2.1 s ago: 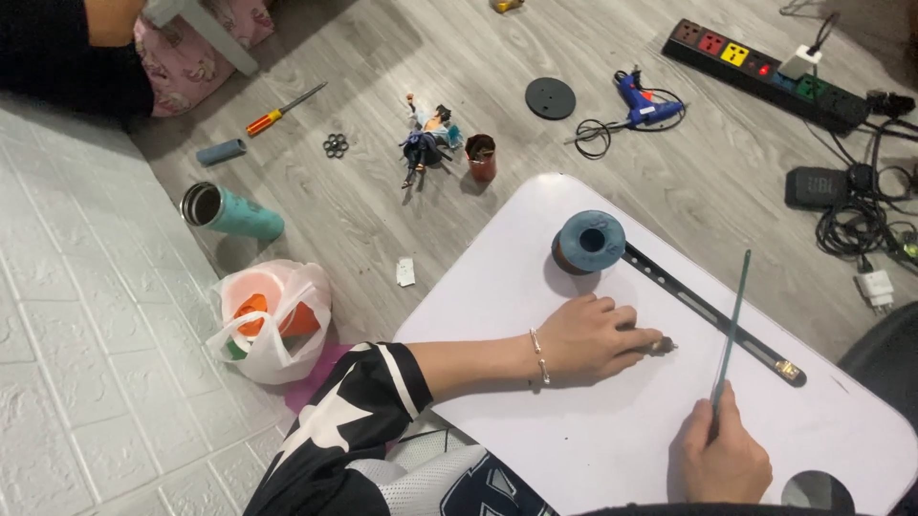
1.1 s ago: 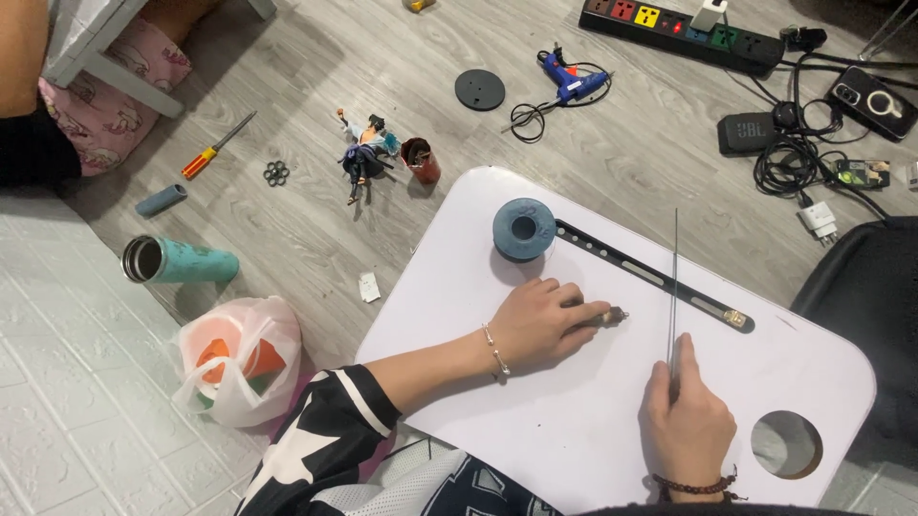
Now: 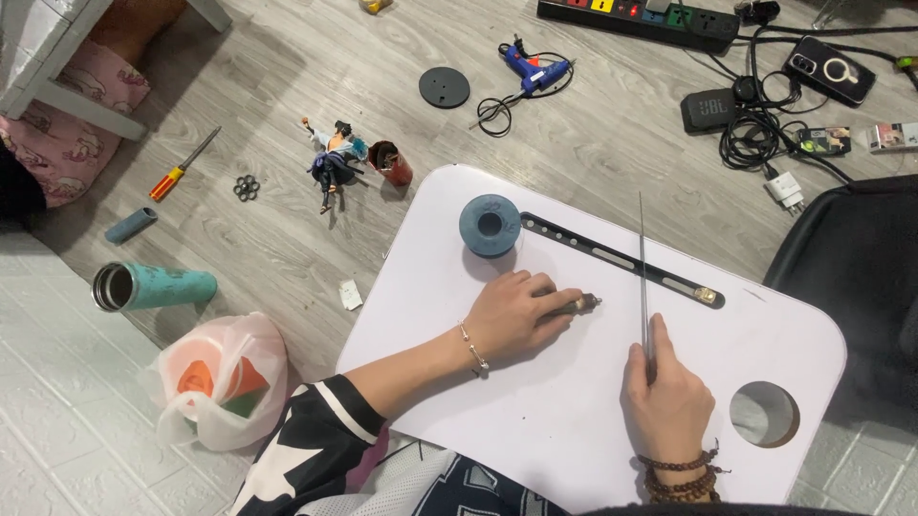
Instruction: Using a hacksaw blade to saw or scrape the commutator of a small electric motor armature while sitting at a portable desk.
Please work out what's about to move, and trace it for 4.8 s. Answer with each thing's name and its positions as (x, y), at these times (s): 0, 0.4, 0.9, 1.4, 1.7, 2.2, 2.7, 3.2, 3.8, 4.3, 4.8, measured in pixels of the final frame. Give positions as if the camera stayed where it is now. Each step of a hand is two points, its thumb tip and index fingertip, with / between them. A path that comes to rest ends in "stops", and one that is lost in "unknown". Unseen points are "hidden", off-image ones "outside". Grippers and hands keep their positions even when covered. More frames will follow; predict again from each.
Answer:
green hacksaw blade: (644, 280) (645, 278) (644, 277) (643, 279) (641, 279) (648, 278) (693, 264) (673, 270) (694, 265) (653, 285) (583, 272)
right hand: (640, 349)/(660, 316) (641, 351)/(662, 320) (640, 348)/(661, 318) (637, 349)/(658, 317) (639, 348)/(658, 316) (644, 353)/(658, 320) (672, 357)/(691, 325) (659, 357)/(677, 330) (674, 356)/(692, 324) (646, 358)/(664, 326) (604, 354)/(605, 316)

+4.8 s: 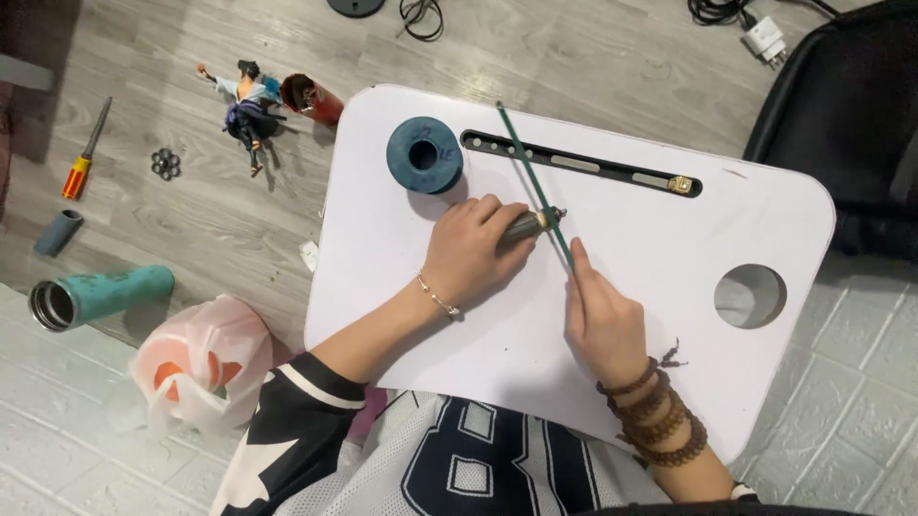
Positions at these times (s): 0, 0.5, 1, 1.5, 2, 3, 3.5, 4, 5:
green hacksaw blade: (538, 192) (520, 187) (522, 188) (521, 191) (518, 189) (520, 190) (522, 191) (524, 196) (528, 198)
right hand: (576, 276)/(570, 236) (560, 274)/(552, 238) (563, 269)/(552, 237) (560, 274)/(553, 243) (559, 275)/(551, 242) (560, 277)/(552, 244) (561, 280)/(552, 249) stops

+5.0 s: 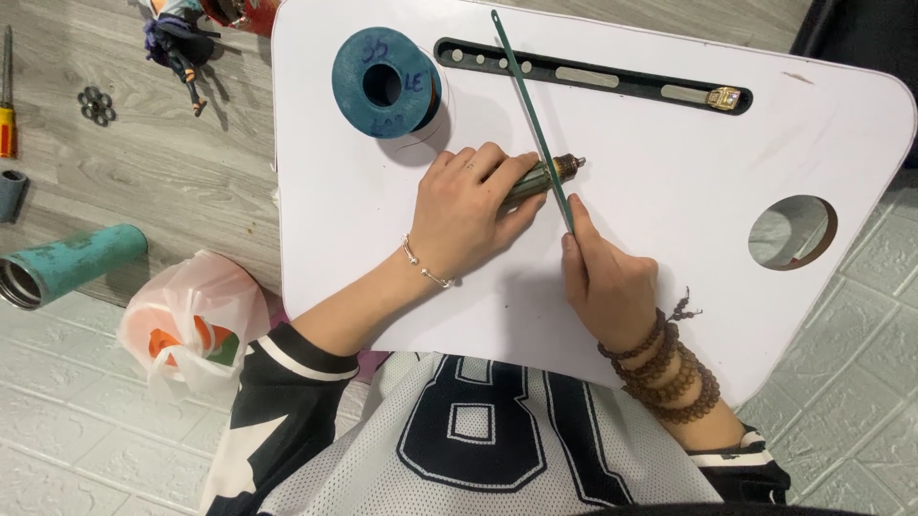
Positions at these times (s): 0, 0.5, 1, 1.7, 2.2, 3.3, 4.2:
green hacksaw blade: (534, 123) (540, 134) (537, 123) (540, 128) (538, 121) (545, 164) (546, 158)
right hand: (574, 233)/(570, 193) (582, 244)/(571, 202) (580, 234)/(571, 192) (582, 235)/(574, 197) (581, 228)/(571, 189) (587, 251)/(577, 213) (589, 250)/(580, 214)

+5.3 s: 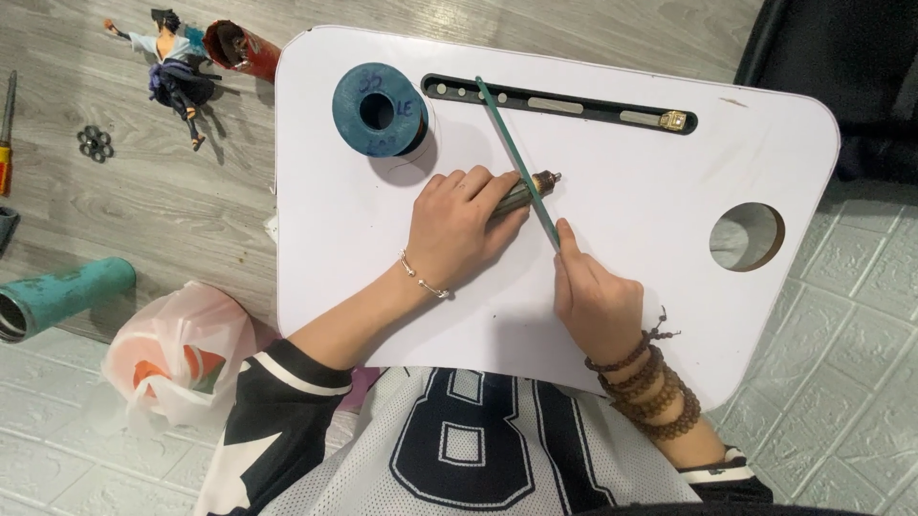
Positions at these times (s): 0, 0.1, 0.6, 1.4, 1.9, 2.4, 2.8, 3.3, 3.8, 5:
green hacksaw blade: (521, 168) (518, 160) (518, 159) (527, 176) (517, 156) (515, 150) (543, 207) (516, 146) (520, 164) (515, 140)
right hand: (566, 251)/(556, 218) (565, 246)/(555, 213) (561, 253)/(554, 212) (564, 271)/(558, 230) (562, 251)/(553, 208) (557, 241)/(548, 199) (575, 294)/(569, 252) (564, 237)/(551, 200) (565, 259)/(553, 221) (557, 241)/(548, 201)

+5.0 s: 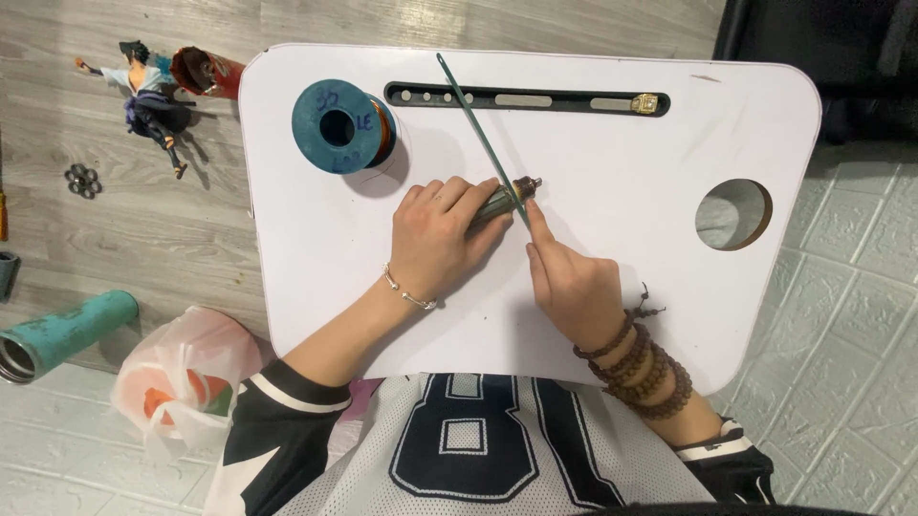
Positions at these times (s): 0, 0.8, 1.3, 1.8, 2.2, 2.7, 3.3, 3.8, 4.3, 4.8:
green hacksaw blade: (483, 140) (487, 155) (486, 147) (485, 147) (489, 159) (490, 162) (478, 146) (475, 148) (483, 163) (487, 164)
right hand: (536, 239)/(523, 199) (530, 244)/(523, 205) (535, 247)/(522, 208) (533, 247)/(522, 210) (537, 254)/(524, 216) (541, 251)/(524, 215) (532, 236)/(518, 203) (536, 243)/(517, 205) (537, 258)/(522, 221) (543, 264)/(525, 224)

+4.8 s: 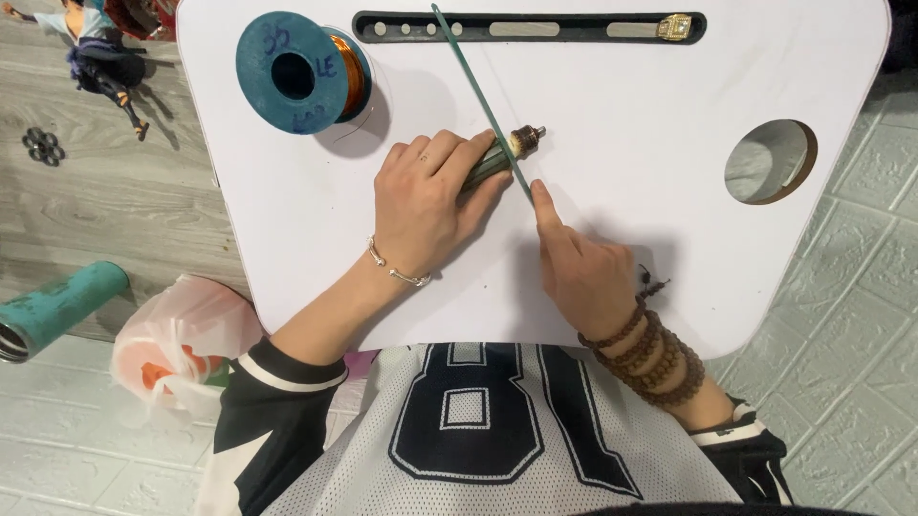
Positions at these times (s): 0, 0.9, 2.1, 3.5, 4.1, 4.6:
green hacksaw blade: (485, 106) (486, 113) (479, 122) (477, 126) (476, 121) (474, 118)
right hand: (552, 223)/(530, 178) (543, 222)/(532, 176) (539, 237)/(533, 193) (536, 241)/(530, 201) (540, 231)/(534, 187) (535, 225)/(527, 182)

